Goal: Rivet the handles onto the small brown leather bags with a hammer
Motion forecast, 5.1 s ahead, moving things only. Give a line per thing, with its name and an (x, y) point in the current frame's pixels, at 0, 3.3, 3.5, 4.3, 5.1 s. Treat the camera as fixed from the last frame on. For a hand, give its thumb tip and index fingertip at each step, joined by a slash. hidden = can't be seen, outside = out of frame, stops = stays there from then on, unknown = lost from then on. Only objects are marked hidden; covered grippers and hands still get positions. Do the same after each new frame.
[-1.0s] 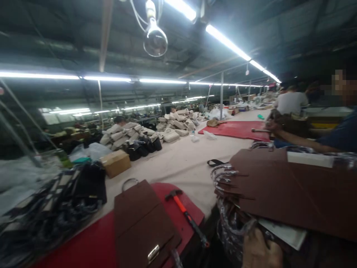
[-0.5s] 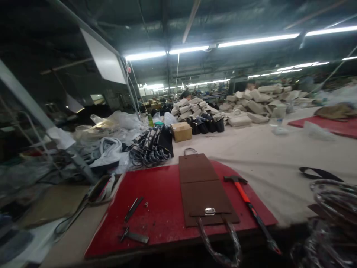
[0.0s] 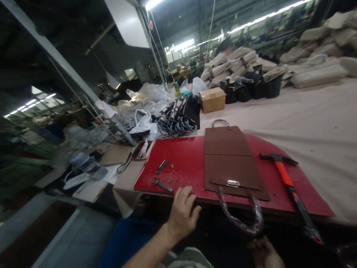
brown leather bag panel with handles and clasp: (231, 160) (231, 160) (231, 160) (231, 160) (211, 156)
left hand: (197, 205)/(196, 195) (181, 134)/(183, 128) (182, 130)/(183, 126) (172, 133)/(175, 129) (184, 181)/(184, 173)

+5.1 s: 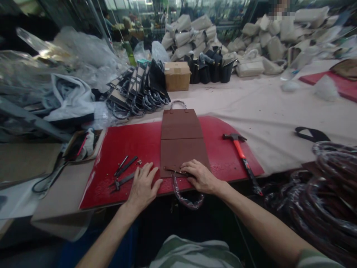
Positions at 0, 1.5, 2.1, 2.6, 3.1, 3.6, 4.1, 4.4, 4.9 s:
small metal caliper: (124, 181) (124, 181) (124, 181) (124, 181) (139, 162) (149, 141) (150, 145) (163, 144) (168, 150)
left hand: (159, 177)/(158, 167) (167, 181)/(169, 173) (161, 186)/(163, 183) (135, 176)/(132, 171) (135, 173)/(134, 173) (140, 162)/(137, 159) (145, 167)/(144, 164) (160, 168)/(159, 164) (165, 173)/(166, 169)
right hand: (189, 178)/(180, 172) (208, 182)/(199, 168) (203, 182)/(196, 170) (187, 175)/(185, 164) (181, 181)/(178, 163) (180, 178)/(179, 163) stops

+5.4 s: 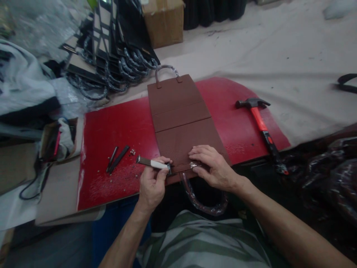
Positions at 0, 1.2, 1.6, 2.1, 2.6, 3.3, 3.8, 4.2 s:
small metal caliper: (155, 164) (147, 166) (146, 161) (141, 156) (140, 157) (138, 155) (137, 155) (136, 158)
left hand: (165, 166)/(166, 161) (165, 163)/(165, 159) (165, 159)/(164, 156) (161, 157)/(161, 153) (158, 163)/(158, 157) (160, 160)/(160, 155) (158, 160)/(159, 155) (160, 163)/(160, 157)
right hand: (195, 166)/(188, 158) (191, 187)/(183, 185) (182, 175)/(177, 173) (178, 176)/(176, 178) (181, 182)/(179, 181) (176, 172)/(178, 167) (180, 175)/(179, 157) (180, 176)/(179, 158)

